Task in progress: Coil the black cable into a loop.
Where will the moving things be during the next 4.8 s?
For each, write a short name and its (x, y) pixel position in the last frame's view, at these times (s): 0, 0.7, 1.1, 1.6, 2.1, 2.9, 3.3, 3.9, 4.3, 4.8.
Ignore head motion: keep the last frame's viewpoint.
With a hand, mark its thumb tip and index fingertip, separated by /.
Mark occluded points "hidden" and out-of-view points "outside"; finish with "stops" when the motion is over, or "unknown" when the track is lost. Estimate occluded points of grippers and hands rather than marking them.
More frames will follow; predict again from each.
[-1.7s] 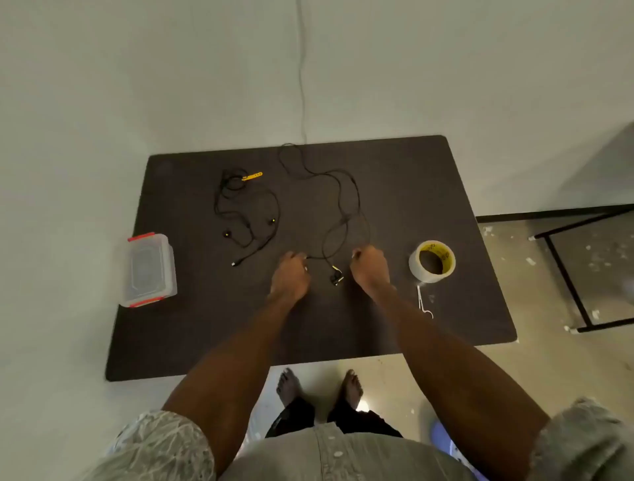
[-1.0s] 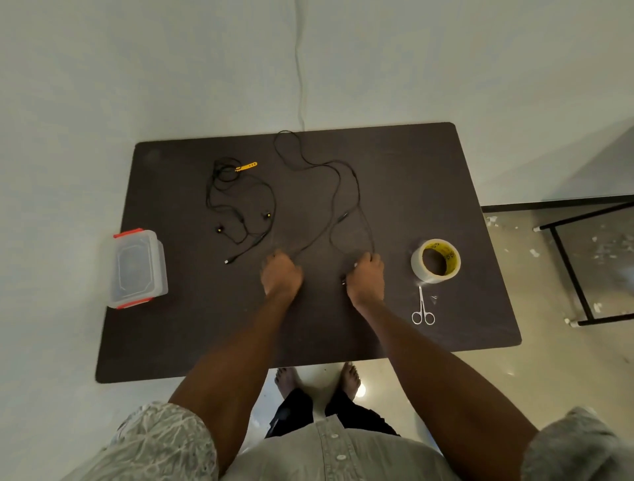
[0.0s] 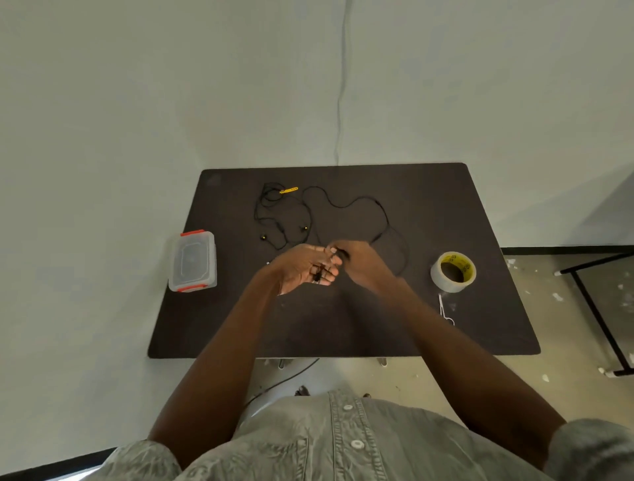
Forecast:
black earphone cable: (371, 233) (364, 250) (366, 217) (362, 242) (369, 231) (319, 215) (367, 246) (366, 246) (323, 219) (328, 211)
left hand: (331, 264)/(340, 266) (330, 217)/(342, 215) (313, 187)/(316, 167) (323, 224)/(340, 199) (327, 209)/(345, 208) (311, 197)/(305, 169) (321, 193)/(327, 185) (342, 191)/(359, 179) (324, 194)/(316, 164) (328, 208)/(344, 199)
right hand: (340, 252)/(330, 256) (334, 212)/(333, 221) (326, 243)/(322, 253) (339, 191)/(333, 205) (344, 174)/(342, 179) (333, 224)/(326, 233) (335, 201)/(331, 211) (347, 191)/(341, 197) (332, 230)/(329, 240) (348, 169)/(345, 182)

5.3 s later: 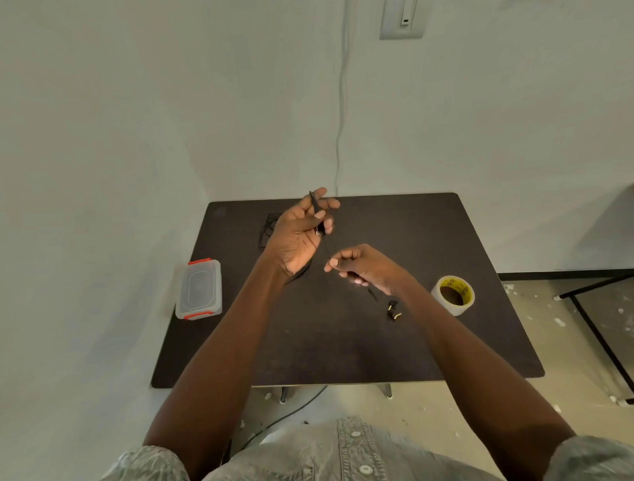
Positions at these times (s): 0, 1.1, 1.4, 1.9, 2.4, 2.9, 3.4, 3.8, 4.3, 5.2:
black earphone cable: (320, 224) (333, 245) (328, 235) (309, 248) (331, 251) (326, 240) (313, 240) (320, 243) (318, 276) (331, 281)
left hand: (325, 220)/(328, 198) (337, 240)/(351, 237) (333, 231)/(348, 222) (312, 229)/(304, 211) (332, 254)/(347, 244) (328, 234)/(347, 230) (315, 224)/(320, 211) (328, 240)/(332, 233) (330, 271)/(335, 285) (339, 272)/(334, 278)
right hand: (332, 262)/(329, 270) (347, 215)/(343, 219) (338, 232)/(333, 242) (334, 260)/(332, 265) (350, 223)/(344, 226) (340, 236)/(339, 247) (328, 264)/(328, 272) (334, 256)/(335, 246) (334, 274)/(321, 260) (345, 269)/(342, 276)

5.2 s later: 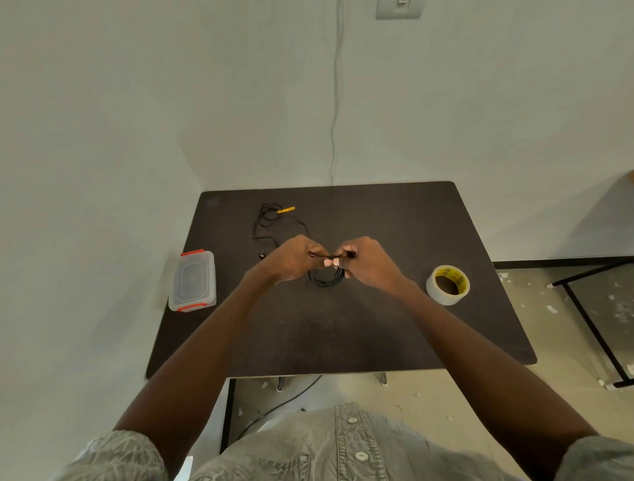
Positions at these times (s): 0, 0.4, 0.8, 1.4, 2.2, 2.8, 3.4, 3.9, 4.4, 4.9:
left hand: (334, 263)/(329, 269) (319, 263)/(329, 269) (325, 268)/(331, 270) (329, 255)/(330, 261) (328, 252)/(329, 258) (324, 250)/(325, 256) (324, 250)/(326, 255) (322, 245)/(326, 248) (322, 253)/(324, 253) (319, 260)/(324, 260)
right hand: (340, 260)/(337, 267) (341, 266)/(344, 264) (350, 252)/(343, 254) (350, 254)/(340, 259) (337, 269)/(337, 265) (335, 267)/(336, 266) (338, 259)/(334, 247) (344, 255)/(342, 254) (344, 249)/(341, 251) (337, 257)/(344, 242)

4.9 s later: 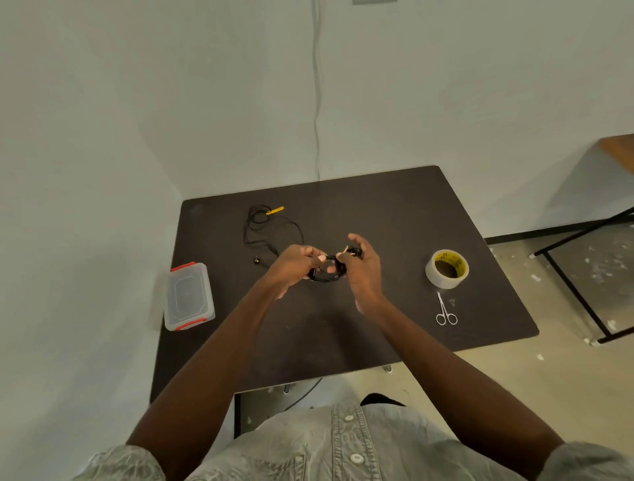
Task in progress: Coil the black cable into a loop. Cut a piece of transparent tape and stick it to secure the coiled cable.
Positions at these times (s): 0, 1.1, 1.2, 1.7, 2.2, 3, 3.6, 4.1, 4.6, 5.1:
black earphone cable: (328, 268) (353, 283) (353, 286) (353, 289) (356, 285) (364, 270) (349, 275) stops
transparent tape roll with yellow core: (447, 269) (447, 269) (447, 269) (447, 269) (447, 269) (447, 269) (445, 268) (446, 259) (442, 250) (439, 250)
left hand: (322, 260)/(328, 260) (358, 265)/(358, 261) (357, 267)/(359, 264) (356, 266)/(353, 270) (354, 264)/(351, 274) (378, 275)/(381, 279) (427, 273)/(431, 275) (421, 267)/(426, 266) (421, 238)/(426, 253) (428, 255)/(424, 257)
right hand: (340, 255)/(346, 239) (371, 259)/(367, 261) (372, 260)/(368, 261) (376, 265)/(372, 263) (382, 259)/(377, 258) (422, 273)/(416, 268) (460, 260)/(467, 270) (466, 264)/(466, 265) (462, 251)/(461, 246) (456, 253)/(457, 248)

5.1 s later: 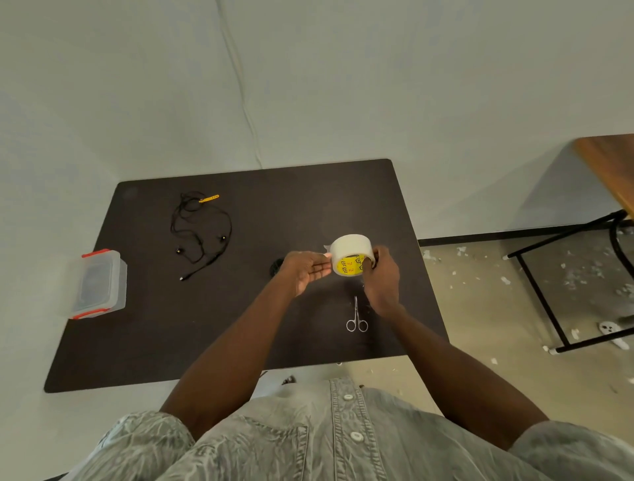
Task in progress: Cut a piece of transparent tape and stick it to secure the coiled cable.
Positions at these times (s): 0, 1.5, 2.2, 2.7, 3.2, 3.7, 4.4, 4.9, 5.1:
transparent tape roll with yellow core: (352, 255) (373, 269) (375, 274) stops
small silver scissors: (357, 317) (357, 317) (357, 317) (356, 312) (371, 318) (380, 316) (363, 305) (357, 311) (357, 308)
left hand: (331, 260)/(330, 261) (347, 274)/(349, 274) (351, 282)/(353, 281) stops
right hand: (367, 259)/(371, 253) (384, 275)/(393, 263) (392, 295)/(396, 289) (352, 322)/(367, 309) (373, 327)/(386, 321) (382, 326)/(385, 326) (366, 315)/(358, 307) (354, 323)/(349, 320) (353, 312)/(349, 321)

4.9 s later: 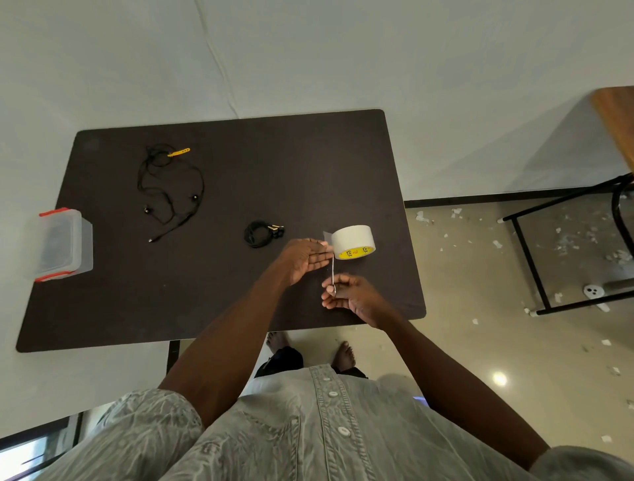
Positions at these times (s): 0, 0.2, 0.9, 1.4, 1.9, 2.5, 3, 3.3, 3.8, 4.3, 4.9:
small silver scissors: (333, 278) (333, 275) (336, 268) (339, 266) (340, 262) (340, 261) stops
right hand: (327, 291)/(322, 288) (326, 280)/(321, 289) (329, 273)/(321, 274) (331, 271)/(323, 271) (333, 271)/(326, 269) (333, 270)/(326, 271) stops

